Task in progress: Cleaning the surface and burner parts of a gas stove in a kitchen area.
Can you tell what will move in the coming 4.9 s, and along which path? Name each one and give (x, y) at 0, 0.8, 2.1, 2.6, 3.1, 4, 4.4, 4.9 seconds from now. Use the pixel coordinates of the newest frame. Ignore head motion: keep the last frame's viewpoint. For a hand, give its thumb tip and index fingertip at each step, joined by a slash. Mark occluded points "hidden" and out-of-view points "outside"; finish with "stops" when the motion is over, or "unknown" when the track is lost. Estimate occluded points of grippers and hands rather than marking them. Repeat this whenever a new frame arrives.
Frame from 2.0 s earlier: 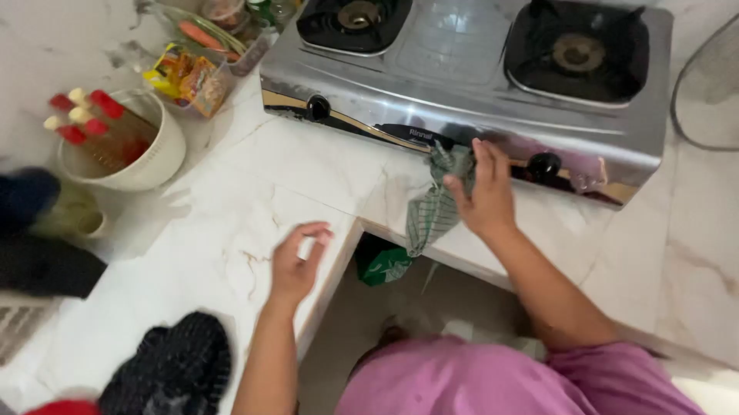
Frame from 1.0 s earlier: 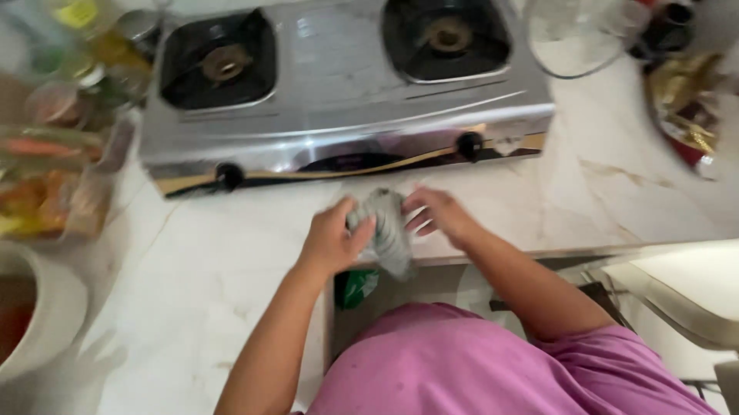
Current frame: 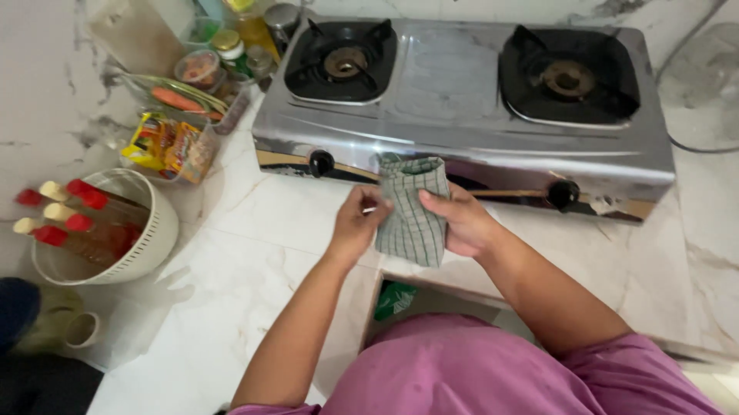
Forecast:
green checked cloth: (412, 211) (483, 143) (381, 242) (355, 232) (295, 271) (310, 243) (312, 253) (307, 282)
black burner pan support: (342, 62) (343, 67) (248, 280) (251, 273) (233, 277) (238, 275) (241, 274) (243, 269)
left hand: (390, 204)/(383, 197) (316, 82)/(306, 79) (249, 312)/(246, 313) (282, 298)/(274, 297) (305, 324)/(258, 286) (316, 314)/(258, 285) (317, 313)/(262, 284) (305, 315)/(273, 287)
right hand: (421, 195)/(405, 183) (500, 126)/(487, 124) (384, 231)/(372, 215) (354, 225)/(346, 210) (301, 307)/(284, 285) (300, 277)/(296, 262) (308, 281)/(300, 260) (314, 303)/(305, 293)

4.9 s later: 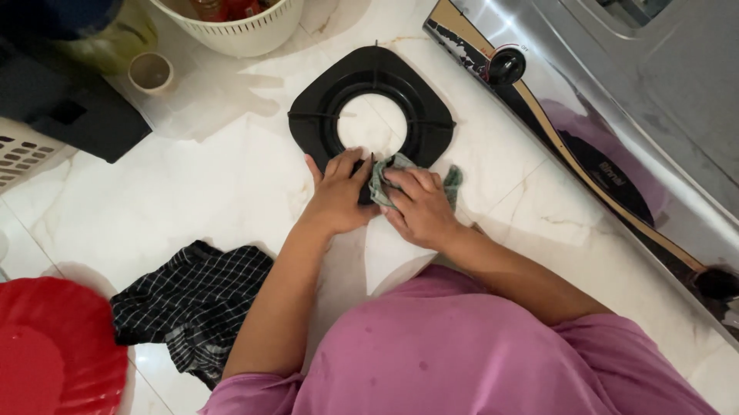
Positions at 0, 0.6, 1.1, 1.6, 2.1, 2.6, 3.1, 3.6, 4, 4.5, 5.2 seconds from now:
green checked cloth: (404, 179) (428, 145) (413, 163) (407, 161) (441, 144) (426, 156) (408, 190) (451, 150) (440, 156) (452, 150) (493, 172)
black burner pan support: (372, 124) (370, 128) (370, 126) (371, 129) (371, 129) (370, 129) (373, 129) (374, 131) (375, 130) (375, 132) (363, 141)
left hand: (384, 209)/(367, 158) (385, 210)/(370, 146) (387, 210)/(375, 146) (389, 212)/(378, 146) (388, 210)/(375, 146) (386, 213)/(371, 147) (382, 215)/(373, 149) (386, 215)/(375, 149) (387, 215)/(374, 148) (386, 216)/(374, 148) (357, 194)/(359, 151)
right hand: (396, 202)/(396, 187) (403, 167)/(406, 150) (402, 184)/(404, 163) (397, 174)/(402, 155) (430, 154)/(439, 137) (412, 182)/(417, 165) (384, 187)/(389, 176) (432, 166)/(436, 143) (423, 179)/(428, 164) (436, 165)/(443, 144) (489, 156)/(483, 150)

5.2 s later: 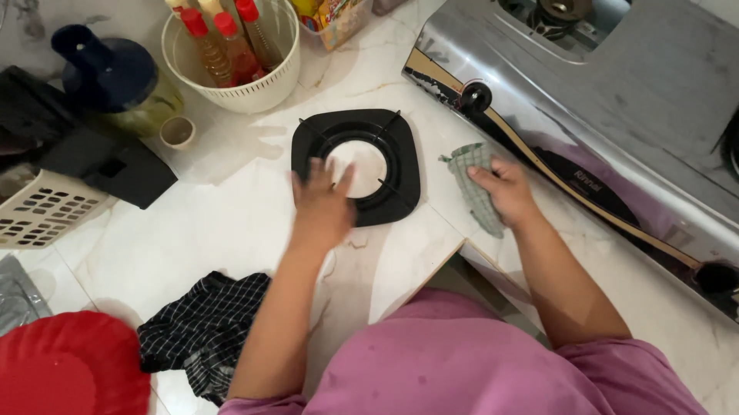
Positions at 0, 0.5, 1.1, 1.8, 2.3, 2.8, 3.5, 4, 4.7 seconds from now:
green checked cloth: (476, 184) (424, 217) (442, 168) (435, 177) (433, 185) (417, 213) (423, 210) (425, 185) (424, 212)
black burner pan support: (356, 167) (357, 175) (370, 184) (377, 179) (372, 180) (373, 184) stops
left hand: (355, 214)/(353, 176) (409, 229)/(388, 181) (408, 243)/(391, 205) (405, 247)/(389, 200) (406, 245)/(381, 195) (405, 242)/(380, 203) (410, 243)/(385, 201) (410, 247)/(384, 204) (413, 248)/(387, 206)
right hand: (470, 170)/(464, 166) (416, 209)/(412, 209) (427, 193)/(425, 183) (417, 202)/(408, 187) (409, 194)/(406, 183) (397, 217)/(397, 204) (397, 213)/(404, 203) (416, 213)/(411, 201) (404, 213)/(404, 203)

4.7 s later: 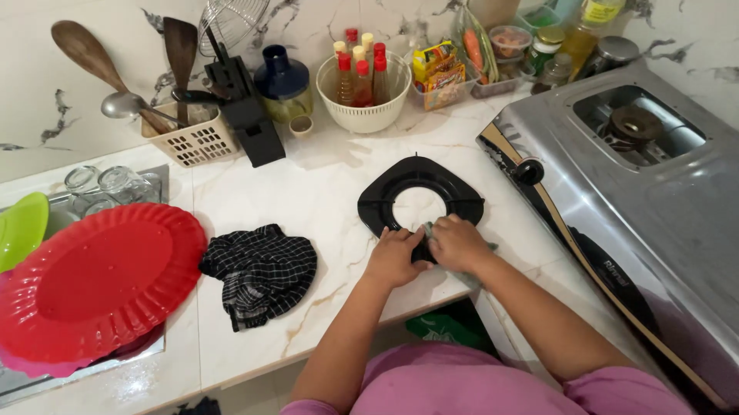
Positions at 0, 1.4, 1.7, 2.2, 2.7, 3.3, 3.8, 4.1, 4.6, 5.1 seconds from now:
green checked cloth: (453, 248) (478, 221) (459, 244) (461, 246) (453, 218) (459, 251) (452, 227) (449, 236) (451, 234) (460, 225)
black burner pan support: (419, 207) (415, 206) (416, 205) (402, 203) (405, 204) stops
left hand: (430, 269)/(422, 228) (424, 266)/(418, 226) (420, 267)/(418, 227) (426, 258)/(407, 207) (430, 265)/(417, 224) stops
right hand: (435, 242)/(438, 235) (463, 228)/(464, 213) (451, 258)/(453, 247) (455, 243)/(461, 225) (442, 229)/(439, 223) (441, 240)/(440, 233) (441, 234)/(440, 225) (439, 249)/(439, 236) (442, 247)/(440, 233) (454, 238)/(453, 227)

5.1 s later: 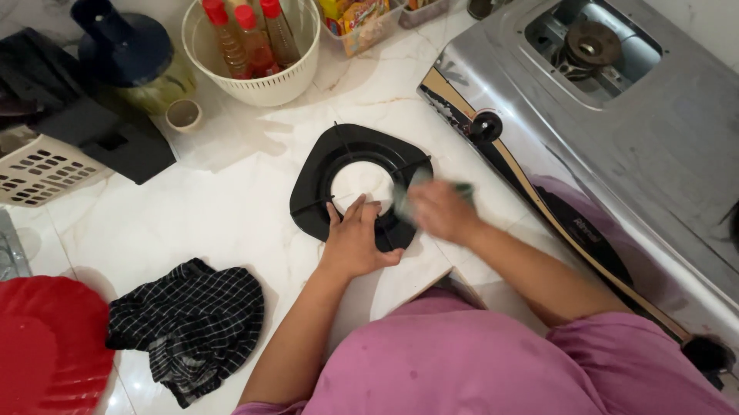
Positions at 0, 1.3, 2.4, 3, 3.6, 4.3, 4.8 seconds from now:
green checked cloth: (423, 198) (415, 204) (403, 180) (397, 198) (409, 178) (417, 180) (445, 168)
black burner pan support: (361, 188) (339, 200) (336, 197) (337, 196) (337, 198) (334, 207) (341, 179)
left hand: (398, 254)/(377, 207) (393, 259)/(370, 222) (392, 255)/(367, 224) (390, 255)/(366, 225) (390, 254)/(365, 222) (385, 270)/(362, 222) (373, 233)/(361, 209)
right hand: (418, 215)/(415, 203) (397, 223)/(391, 211) (382, 190)/(376, 182) (392, 225)/(382, 210) (395, 191)/(394, 174) (402, 188)/(403, 169) (440, 166)/(452, 140)

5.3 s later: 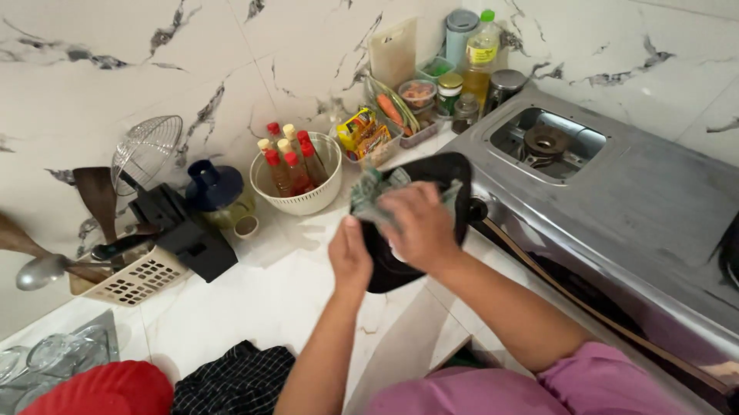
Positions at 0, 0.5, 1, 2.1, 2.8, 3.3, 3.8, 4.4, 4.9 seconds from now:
green checked cloth: (387, 194) (383, 211) (406, 194) (370, 226) (425, 204) (412, 180) (405, 259) (363, 264) (393, 245)
black burner pan support: (410, 225) (405, 239) (401, 245) (400, 236) (354, 218) (380, 241) (349, 215) (375, 222) (397, 230)
left hand: (345, 219)/(354, 222) (339, 249)/(359, 249) (339, 253)/(364, 253) (342, 259)/(360, 248) (287, 269)/(309, 254) (307, 268)/(325, 244) (269, 267)/(288, 237) (302, 263)/(326, 244) (321, 267)/(341, 242)
right hand: (384, 224)/(383, 201) (381, 241)/(373, 226) (411, 204)/(409, 186) (379, 236)/(365, 213) (426, 209)/(428, 188) (417, 204)/(412, 182) (414, 270)/(419, 272) (364, 288)/(354, 280) (392, 257)/(381, 239)

